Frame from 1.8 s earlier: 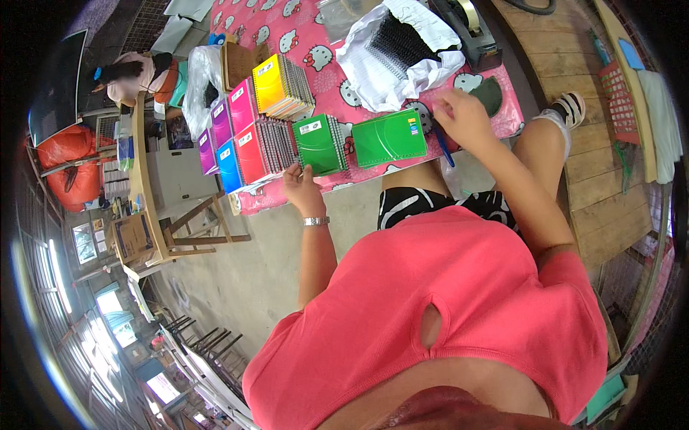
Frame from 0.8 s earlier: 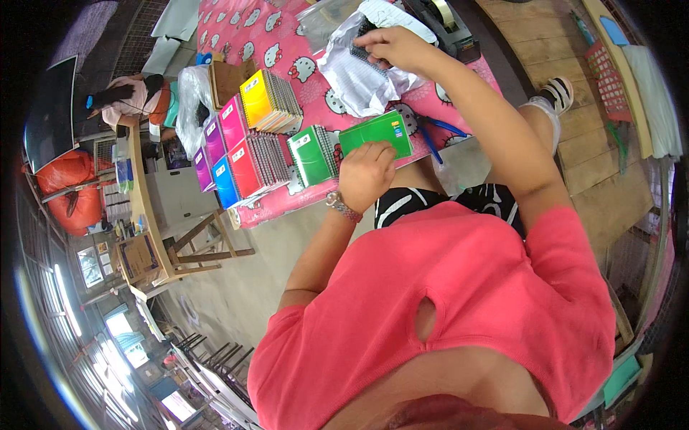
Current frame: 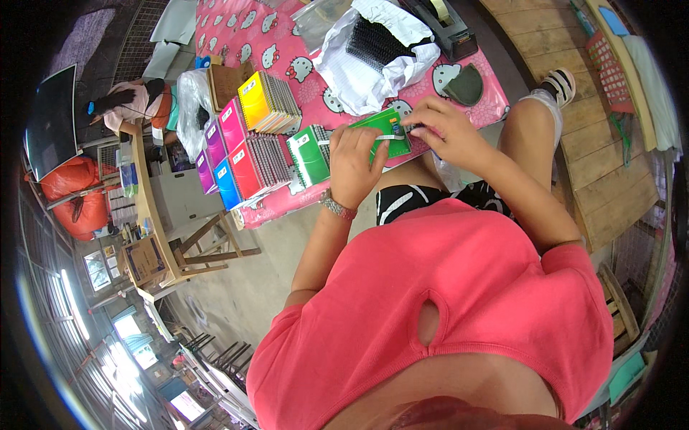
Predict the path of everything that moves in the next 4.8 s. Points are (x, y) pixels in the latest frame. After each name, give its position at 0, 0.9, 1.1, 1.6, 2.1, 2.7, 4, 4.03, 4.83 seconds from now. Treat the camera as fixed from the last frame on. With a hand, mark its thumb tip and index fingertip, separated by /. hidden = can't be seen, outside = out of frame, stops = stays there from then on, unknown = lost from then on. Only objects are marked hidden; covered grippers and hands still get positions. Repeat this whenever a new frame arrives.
dark green rounded pad: (464, 86) (459, 86) (447, 85) (400, 126) (395, 122) (421, 95) (426, 92) (426, 92) (420, 98)
green notebook: (368, 139) (360, 137) (358, 136) (361, 141) (362, 142) (360, 143) (365, 141) (365, 140) (384, 150)
black spiral coil: (428, 129) (431, 141) (427, 144) (434, 148) (419, 148) (390, 145) (395, 138) (393, 137) (421, 150)
left hand: (384, 144)/(379, 134) (392, 143)/(388, 132) (384, 145)/(372, 132) (386, 151)/(372, 132) (386, 150)/(369, 131) (381, 149)/(368, 136) (370, 139)/(365, 129) (370, 138)/(366, 128) (375, 154)/(369, 141)
right hand: (416, 131)/(408, 122) (452, 96)/(453, 75) (444, 101)/(438, 82) (410, 134)/(388, 121) (394, 142)/(376, 131) (427, 111)/(424, 100) (452, 176)/(456, 173) (451, 178)/(453, 173) (422, 114)/(412, 91)

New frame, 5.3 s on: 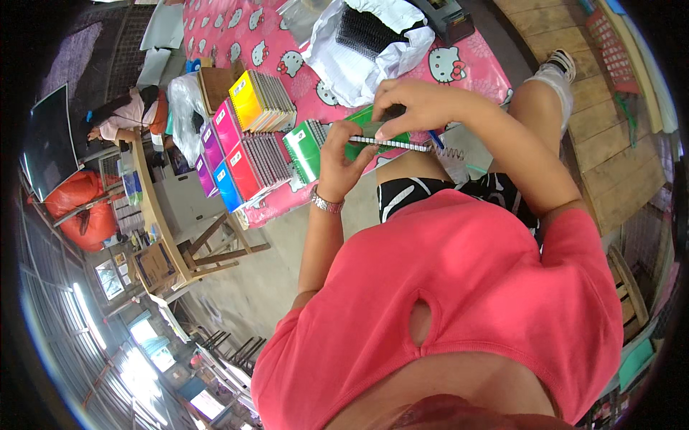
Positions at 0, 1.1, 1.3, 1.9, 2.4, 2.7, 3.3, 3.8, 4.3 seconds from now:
blue-handled pliers: (436, 139) (426, 112) (421, 110) (350, 159) (415, 110) (427, 128) stops
dark green rounded pad: (388, 120) (459, 72) stops
green notebook: (382, 144) (363, 120) (360, 120) (361, 116) (291, 157) (311, 152) stops
black spiral coil: (409, 146) (355, 109) (351, 111) (354, 110) (294, 154) (323, 146) stops
left hand: (374, 149)/(362, 135) (340, 140)/(329, 132) (337, 141)/(327, 135) (339, 143)/(333, 139) (265, 164)/(265, 152) (303, 139)/(297, 124) (317, 155)/(298, 137) (363, 145)/(350, 127) (366, 136)/(363, 123)
right hand: (388, 137)/(383, 124) (434, 126)/(432, 95) (427, 127)/(428, 90) (369, 173)/(347, 142) (416, 121)/(414, 94) (401, 90)/(401, 81) (362, 51)/(362, 49) (361, 48)/(363, 46) (402, 84)/(380, 75)

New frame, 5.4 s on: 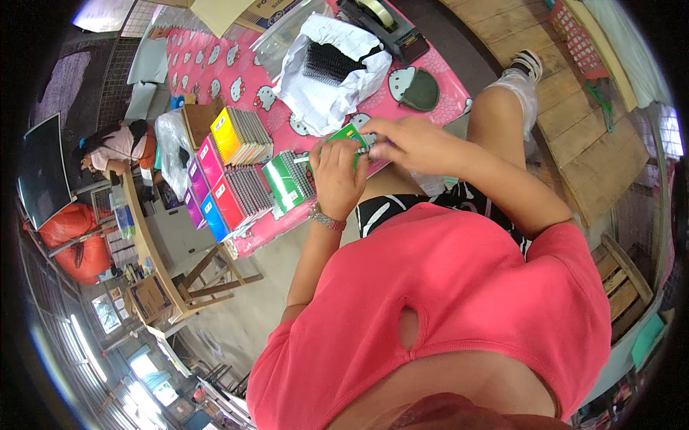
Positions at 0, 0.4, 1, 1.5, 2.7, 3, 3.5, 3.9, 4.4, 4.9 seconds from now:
blue-handled pliers: (389, 146) (389, 146) (389, 146) (389, 146) (379, 137) (378, 129) (326, 188) (360, 138) (357, 150) (357, 150)
dark green rounded pad: (419, 90) (415, 93) (373, 130) (369, 129) (402, 91) stops
green notebook: (332, 156) (337, 152) (338, 155) (338, 155) (329, 141) (327, 142) (331, 143) (274, 177) (285, 181) (277, 183)
green notebook: hidden hidden hidden hidden (299, 176) (299, 176) (299, 176) (299, 176) (299, 176) (306, 162)
black spiral coil: (377, 150) (410, 146) (392, 160) (365, 155) (329, 136) (327, 137) (332, 135) (292, 170) (298, 173) (290, 177)
left hand: (363, 157)/(358, 144) (361, 155)/(355, 145) (360, 162)/(346, 147) (360, 159)/(341, 147) (328, 163)/(317, 153) (329, 162)/(321, 152) (328, 169)/(322, 154) (270, 194)/(266, 188) (287, 204)/(274, 201) (362, 172)/(358, 158)
right hand: (378, 150)/(367, 134) (413, 104)/(414, 85) (380, 157)/(367, 142) (375, 146)/(359, 132) (401, 149)/(399, 126) (399, 146)/(397, 117) (362, 198)/(354, 176) (395, 136)/(389, 119) (327, 85)/(325, 78) (322, 76)/(322, 56)

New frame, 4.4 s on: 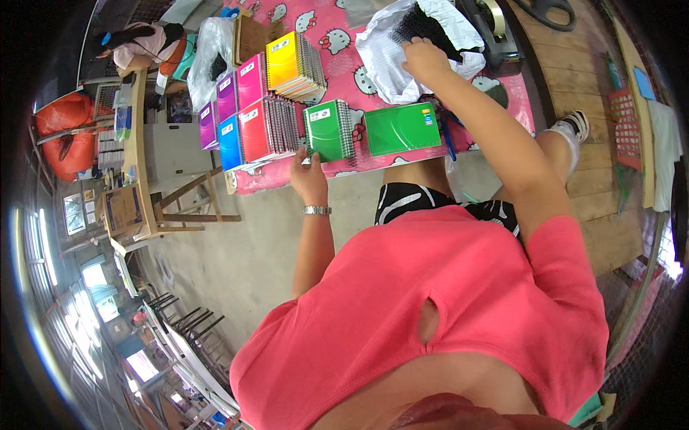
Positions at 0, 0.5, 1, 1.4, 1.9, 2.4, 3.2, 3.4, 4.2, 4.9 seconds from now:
dark green rounded pad: (495, 96) (495, 96) (495, 96) (495, 96) (495, 96) (483, 101) (447, 124) (452, 126) (438, 109) (502, 96)
green notebook: (402, 128) (415, 123) (414, 118) (425, 125) (424, 123) (414, 125) (425, 128) (424, 128) (416, 126) (404, 107)
black spiral coil: hidden hidden (456, 116) (457, 131) (459, 138) (466, 143) (455, 148) (450, 145) (411, 124) (393, 97)
left hand: (315, 155)/(301, 148) (414, 154)/(417, 139) (405, 125)/(402, 115) (412, 131)/(406, 122) (431, 136)/(432, 122) (427, 145)/(424, 130) (419, 140)/(409, 121) (421, 142)/(409, 120) (396, 128)/(386, 113) (368, 122)/(363, 113)
right hand: (407, 57)/(407, 50) (408, 46)/(414, 29) (451, 124)/(438, 105) (450, 126)/(440, 116) (449, 128)/(444, 107) (476, 105)/(487, 88) (444, 140)/(427, 121) (447, 136)/(424, 121) (428, 128)/(411, 115) (448, 141)/(460, 111)

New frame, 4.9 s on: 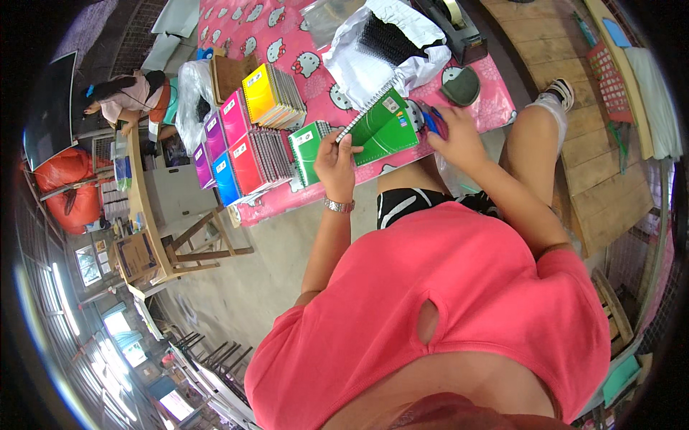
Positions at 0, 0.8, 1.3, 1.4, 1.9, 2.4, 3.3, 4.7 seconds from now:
blue-handled pliers: (433, 120) (382, 161) (426, 122) (425, 126) (432, 128) stops
green notebook: (374, 116) (370, 112) (311, 155) (317, 158) (313, 152) stops
green notebook: (392, 137) (392, 137) (392, 137) (392, 137) (392, 137) (392, 137) (392, 132) (371, 129)
black spiral coil: (366, 109) (368, 107) (327, 148) stops
black spiral coil: hidden hidden hidden hidden hidden hidden (425, 114) (418, 131)
left hand: (349, 137)/(342, 130) (349, 144)/(345, 136) (295, 131)/(297, 126) (310, 135)/(305, 121) (315, 147)/(300, 131) (316, 143)/(299, 127) (390, 159)/(392, 142) (399, 137)/(396, 123)
right hand: (431, 140)/(436, 107) (379, 171)/(368, 163) (425, 135)/(430, 117) (416, 118)/(422, 106) (374, 54)/(373, 50) (375, 52)/(374, 48) (426, 118)/(417, 105) (413, 133)/(401, 113)

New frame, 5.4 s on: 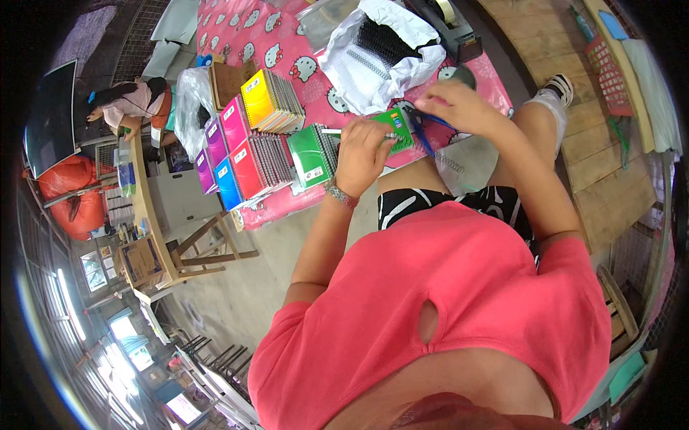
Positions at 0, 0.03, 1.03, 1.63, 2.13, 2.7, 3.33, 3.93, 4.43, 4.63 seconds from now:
blue-handled pliers: (421, 124) (421, 124) (421, 124) (421, 124) (421, 124) (421, 124) (428, 119) (367, 161) (406, 128) (418, 119)
dark green rounded pad: (461, 78) (461, 78) (448, 95) (415, 118) (403, 120) (409, 110) (470, 88) stops
green notebook: (363, 133) (362, 132) (362, 139) (373, 136) (373, 133) (376, 133) (374, 119) (374, 117) (310, 135) (307, 155)
black spiral coil: (430, 152) (426, 149) (421, 161) (406, 140) (387, 134) (381, 129) (367, 114) (369, 114) (287, 135) (284, 160)
left hand: (391, 142)/(390, 129) (392, 141)/(390, 129) (379, 144)/(375, 132) (394, 144)/(380, 128) (379, 141)/(362, 126) (373, 136)/(358, 124) (348, 139)/(343, 131) (353, 144)/(346, 135) (304, 163)/(297, 157) (293, 176)/(285, 172)
right hand: (429, 109)/(434, 94) (424, 117)/(428, 104) (447, 103)/(446, 82) (424, 128)/(397, 120) (413, 133)/(393, 122) (412, 124)/(398, 111) (431, 142)/(433, 109) (392, 186)/(377, 146) (420, 152)/(414, 122) (423, 122)/(422, 100)

